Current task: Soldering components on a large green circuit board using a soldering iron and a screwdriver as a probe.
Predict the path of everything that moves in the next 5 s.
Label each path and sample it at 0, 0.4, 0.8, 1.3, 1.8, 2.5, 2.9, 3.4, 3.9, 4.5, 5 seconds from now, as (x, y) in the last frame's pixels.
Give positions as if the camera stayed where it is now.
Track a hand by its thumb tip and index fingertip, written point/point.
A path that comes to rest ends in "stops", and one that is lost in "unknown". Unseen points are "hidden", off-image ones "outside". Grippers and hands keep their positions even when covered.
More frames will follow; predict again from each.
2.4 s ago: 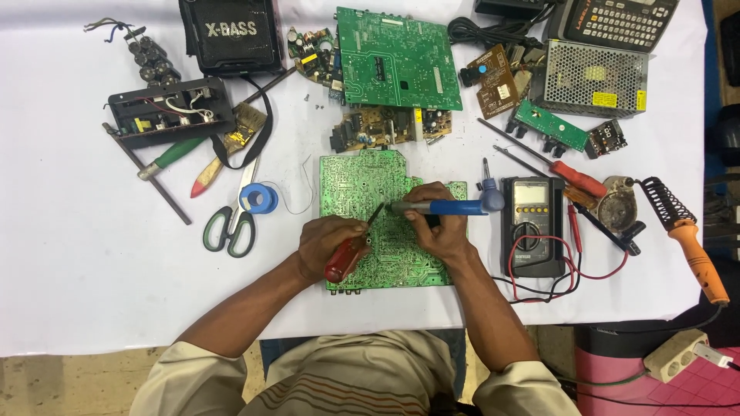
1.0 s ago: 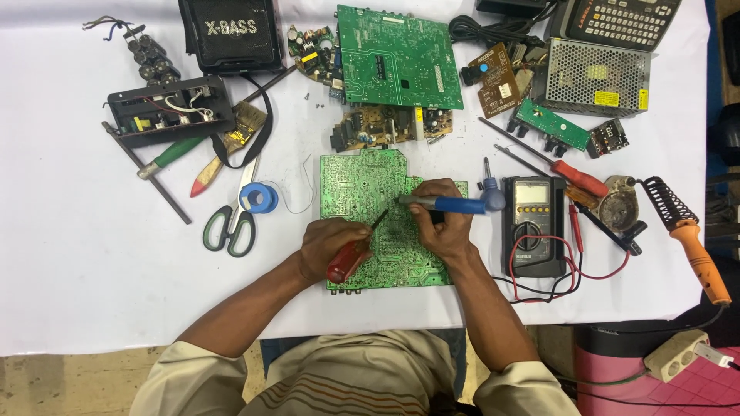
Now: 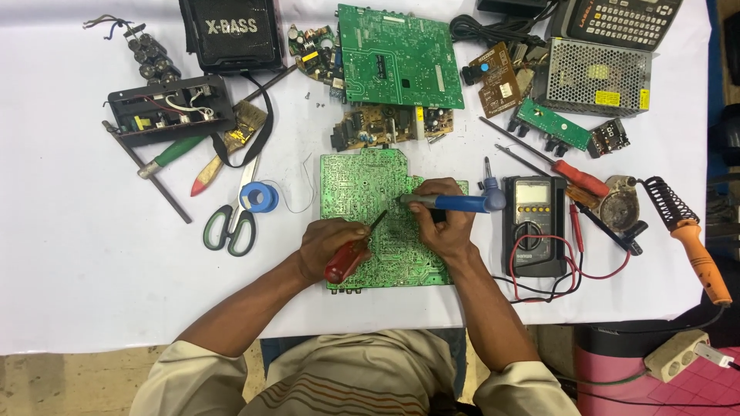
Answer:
red-handled screwdriver: (353, 251) (353, 244) (355, 241) (345, 239) (339, 238) (344, 247) (349, 250) (355, 251) stops
left hand: (375, 253)/(367, 233) (374, 245)/(365, 228) (376, 241)/(366, 226) (365, 236)/(358, 222) (351, 237)/(345, 219) (364, 243)/(352, 229) (367, 250)/(355, 235) (373, 255)/(361, 239) (371, 252)/(359, 236) (372, 254)/(361, 241) (370, 258)/(360, 240)
right hand: (411, 200)/(420, 196) (415, 198)/(423, 194) (423, 191)/(429, 192) (419, 197)/(425, 198) (409, 205)/(414, 199) stops

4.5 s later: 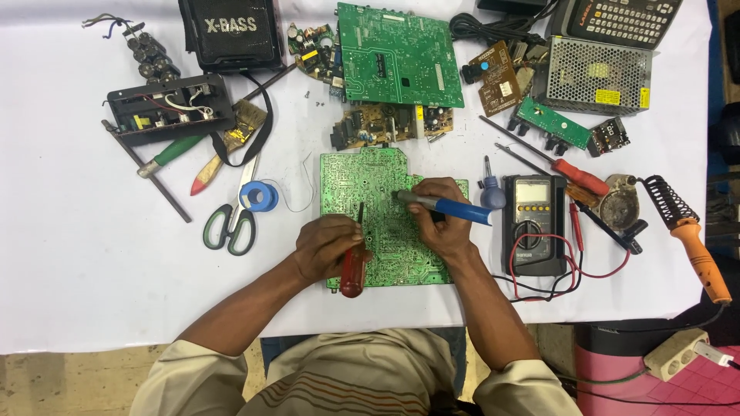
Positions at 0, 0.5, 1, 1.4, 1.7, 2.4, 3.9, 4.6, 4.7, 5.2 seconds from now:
blue and silver desoldering pump: (443, 207) (438, 207) (438, 207) (439, 205) (439, 206) (441, 206) (545, 298) (527, 322) (524, 326) (509, 345)
left hand: (372, 253)/(361, 240) (370, 258)/(359, 240) (361, 245)/(349, 229) (374, 246)/(367, 231) (371, 244)/(367, 227) (372, 239)/(361, 229) (376, 243)/(364, 226) (376, 246)/(373, 233) (375, 245)/(373, 233) (368, 246)/(366, 235)
right hand: (410, 201)/(418, 193) (407, 204)/(414, 194) (406, 203)/(414, 194) (406, 204)/(413, 194) (409, 203)/(415, 195) (405, 205)/(415, 194) (504, 292)/(480, 324) (463, 349)/(445, 384) (468, 338)/(450, 374) (466, 329)/(454, 367)

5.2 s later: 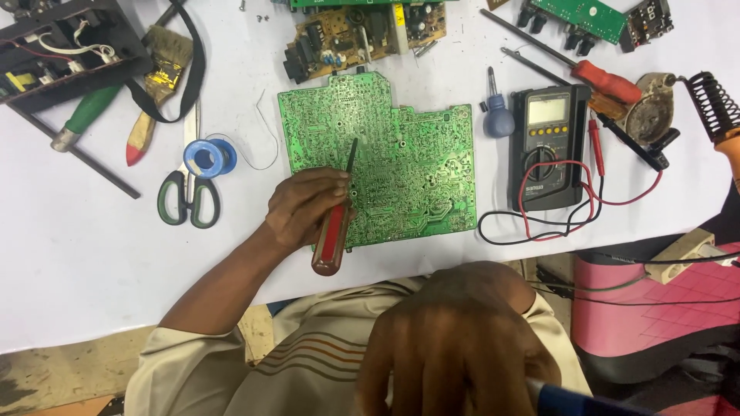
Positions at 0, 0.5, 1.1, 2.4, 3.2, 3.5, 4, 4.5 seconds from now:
blue and silver desoldering pump: (555, 399) (593, 394) (447, 152) (430, 158) (416, 168) (417, 168) (421, 166) (428, 155)
left hand: (353, 204)/(347, 194) (350, 200)/(347, 192) (356, 207)/(349, 189) (348, 209)/(337, 190) (348, 217)/(342, 196) (332, 203)/(338, 192) (333, 210)/(335, 192) (354, 201)/(356, 187)
right hand: (491, 388)/(471, 411) (544, 404)/outside (415, 142)/(415, 137) (384, 158)/(391, 141) (379, 153)/(380, 141) (374, 152)/(378, 141) (387, 153)/(385, 142) (383, 151)/(389, 138)

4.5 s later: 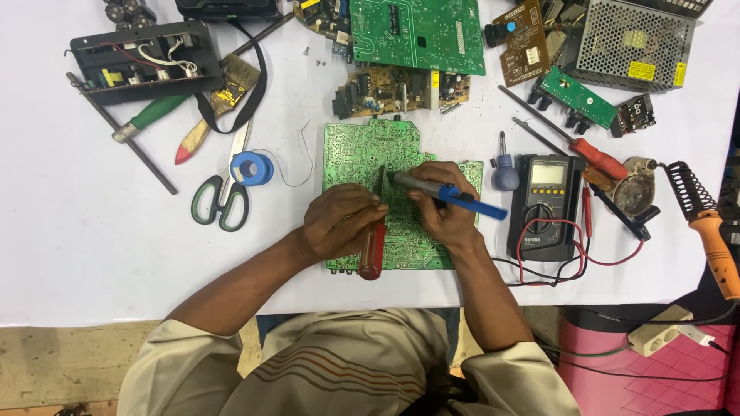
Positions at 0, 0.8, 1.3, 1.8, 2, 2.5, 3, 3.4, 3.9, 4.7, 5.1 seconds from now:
left hand: (379, 223)/(386, 209) (377, 224)/(374, 210) (382, 231)/(376, 216) (379, 238)/(373, 216) (381, 233)/(377, 216) (375, 239)/(374, 216) (380, 234)/(376, 217) (382, 236)/(379, 221) (380, 246)/(383, 227) (385, 240)/(387, 229) (379, 237)/(386, 225)

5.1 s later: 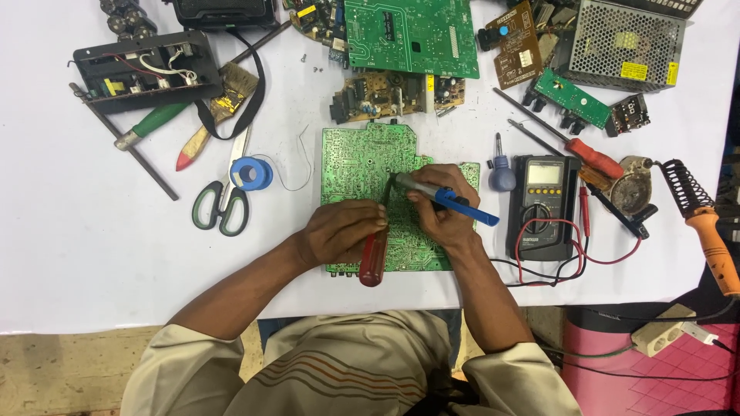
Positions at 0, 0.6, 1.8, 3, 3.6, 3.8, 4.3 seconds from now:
red-handled screwdriver: (378, 236) (371, 242) (363, 247) (363, 232) (367, 240) (370, 241) (364, 235)
left hand: (377, 239)/(383, 226) (375, 244)/(375, 229) (370, 249)/(367, 230) (368, 240)/(372, 214) (378, 246)/(374, 223) (379, 250)/(377, 225) (378, 245)/(372, 220)

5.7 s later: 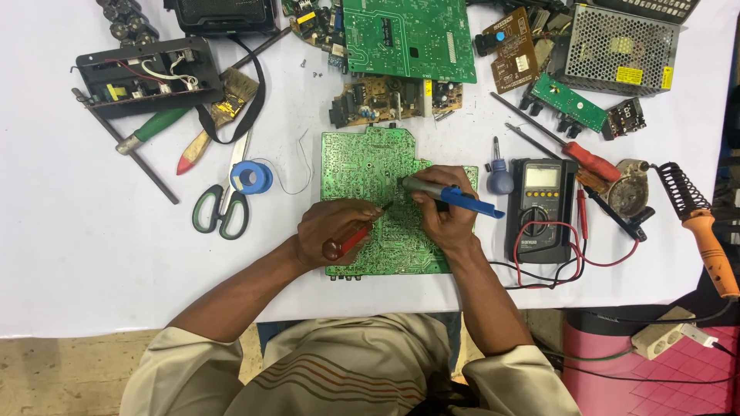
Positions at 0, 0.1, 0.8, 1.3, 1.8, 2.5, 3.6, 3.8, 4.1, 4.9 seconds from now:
red-handled screwdriver: (353, 236) (349, 237) (365, 254) (358, 251) (365, 252) (368, 256) (368, 250) stops
blue and silver desoldering pump: (451, 195) (451, 195) (441, 203) (442, 204) (441, 205) (439, 208) (439, 205) (439, 201) (439, 205) (448, 195)
left hand: (368, 231)/(369, 208) (368, 233)/(367, 212) (379, 251)/(380, 233) (371, 254)/(371, 229) (372, 260)/(375, 231) (374, 257)/(377, 235) (374, 251)/(382, 232) stops

